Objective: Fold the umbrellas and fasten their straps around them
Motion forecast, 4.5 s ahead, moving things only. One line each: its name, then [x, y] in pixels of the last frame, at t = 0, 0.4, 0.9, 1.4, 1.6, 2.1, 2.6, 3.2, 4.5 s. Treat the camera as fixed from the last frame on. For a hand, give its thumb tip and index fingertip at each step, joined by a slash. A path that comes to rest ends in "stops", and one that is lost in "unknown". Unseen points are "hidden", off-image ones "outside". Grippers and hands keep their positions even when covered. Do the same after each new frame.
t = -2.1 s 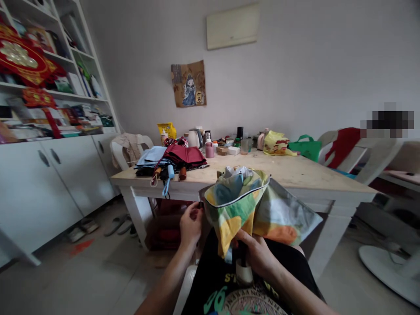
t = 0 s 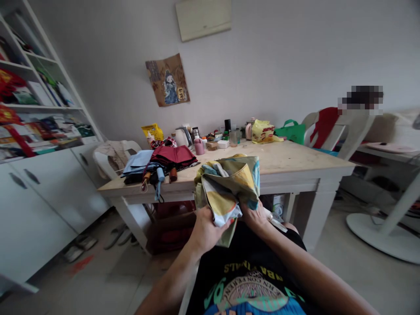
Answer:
yellow, green and grey patterned folding umbrella: [229, 194] [228, 190] [229, 177] [230, 170] [233, 166] [234, 164] [234, 164] [234, 166] [227, 172]
left hand: [231, 220]/[230, 208] [227, 206]/[232, 207] [223, 189]/[226, 190] [227, 190]/[227, 188] [201, 174]/[198, 170] [225, 188]/[233, 186] [233, 195]/[238, 191] [229, 221]/[228, 223] [217, 182]/[220, 182]
right hand: [241, 203]/[233, 196] [240, 203]/[233, 194] [241, 185]/[235, 181] [244, 182]/[240, 179] [246, 180]/[244, 178] [244, 180]/[242, 178] [242, 180]/[241, 180] [246, 180]/[243, 177] unknown

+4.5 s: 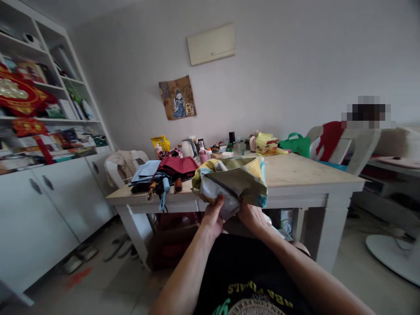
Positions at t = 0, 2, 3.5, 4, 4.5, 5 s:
yellow, green and grey patterned folding umbrella: [231, 185] [206, 202] [242, 221] [243, 222] [246, 224] [248, 226]
left hand: [222, 194]/[224, 194] [191, 204]/[200, 199] [241, 228]/[248, 220] [233, 212]/[250, 211] [240, 214]/[249, 214] [244, 235]/[259, 233]

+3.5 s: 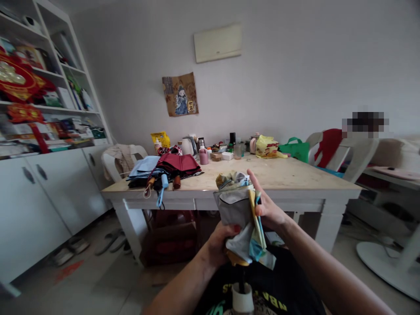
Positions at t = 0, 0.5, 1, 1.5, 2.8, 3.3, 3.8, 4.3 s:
yellow, green and grey patterned folding umbrella: [241, 222] [242, 223] [245, 226] [248, 227] [240, 228] [245, 235] [238, 214] [244, 223]
left hand: [239, 229]/[246, 221] [232, 212]/[249, 212] [239, 214]/[248, 216] [243, 236]/[258, 235] [242, 251]/[238, 230] [232, 253]/[234, 236] [238, 237]/[229, 219] unknown
right hand: [255, 209]/[247, 171] [261, 203]/[256, 166] [236, 206]/[257, 175] [246, 197]/[258, 172] [256, 199]/[259, 201] [248, 208]/[241, 197] [252, 241]/[241, 208] [249, 210]/[247, 202]

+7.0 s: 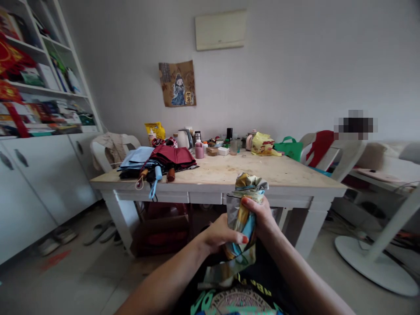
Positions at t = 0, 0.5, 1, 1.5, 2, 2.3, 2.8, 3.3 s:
left hand: [251, 245]/[248, 231] [250, 235]/[247, 221] [246, 236]/[245, 225] [250, 247]/[248, 234] [251, 240]/[251, 226] [247, 239]/[250, 225] [237, 237]/[227, 220] [251, 245]/[229, 208]
right hand: [243, 198]/[246, 191] [240, 192]/[249, 185] [237, 208]/[249, 183] [244, 195]/[248, 179] [244, 197]/[247, 175] [245, 200]/[243, 175] [248, 185]/[252, 182] [238, 191]/[249, 185]

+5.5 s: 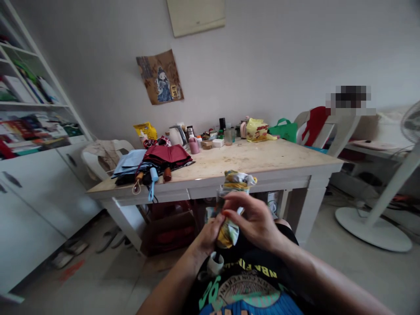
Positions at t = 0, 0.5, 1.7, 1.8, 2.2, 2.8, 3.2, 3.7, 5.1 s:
yellow, green and grey patterned folding umbrella: [231, 212] [241, 218] [239, 225] [238, 221] [232, 210] [226, 213] [216, 213] [216, 213] [241, 219]
right hand: [229, 210]/[228, 200] [261, 215]/[225, 183] [252, 224]/[231, 220] [249, 215]/[232, 211] [230, 206]/[225, 198] [235, 207]/[224, 199] [236, 219]/[240, 224] [240, 208]/[244, 212] [243, 205]/[245, 205]

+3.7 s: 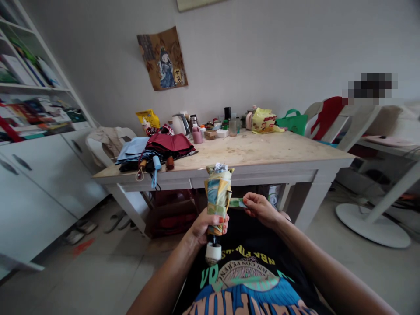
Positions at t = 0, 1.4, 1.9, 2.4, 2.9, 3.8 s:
yellow, green and grey patterned folding umbrella: [218, 203] [244, 210] [228, 204] [209, 200] [214, 193] [221, 170]
left hand: [224, 221]/[226, 219] [237, 250]/[244, 209] [229, 230]/[235, 212] [208, 213]/[218, 211] [218, 204]/[226, 198] [208, 194]/[197, 191]
right hand: [242, 199]/[246, 203] [246, 196]/[247, 196] [330, 213]/[323, 226] [283, 207]/[286, 209] [238, 235]/[219, 233] [246, 192]/[245, 182]

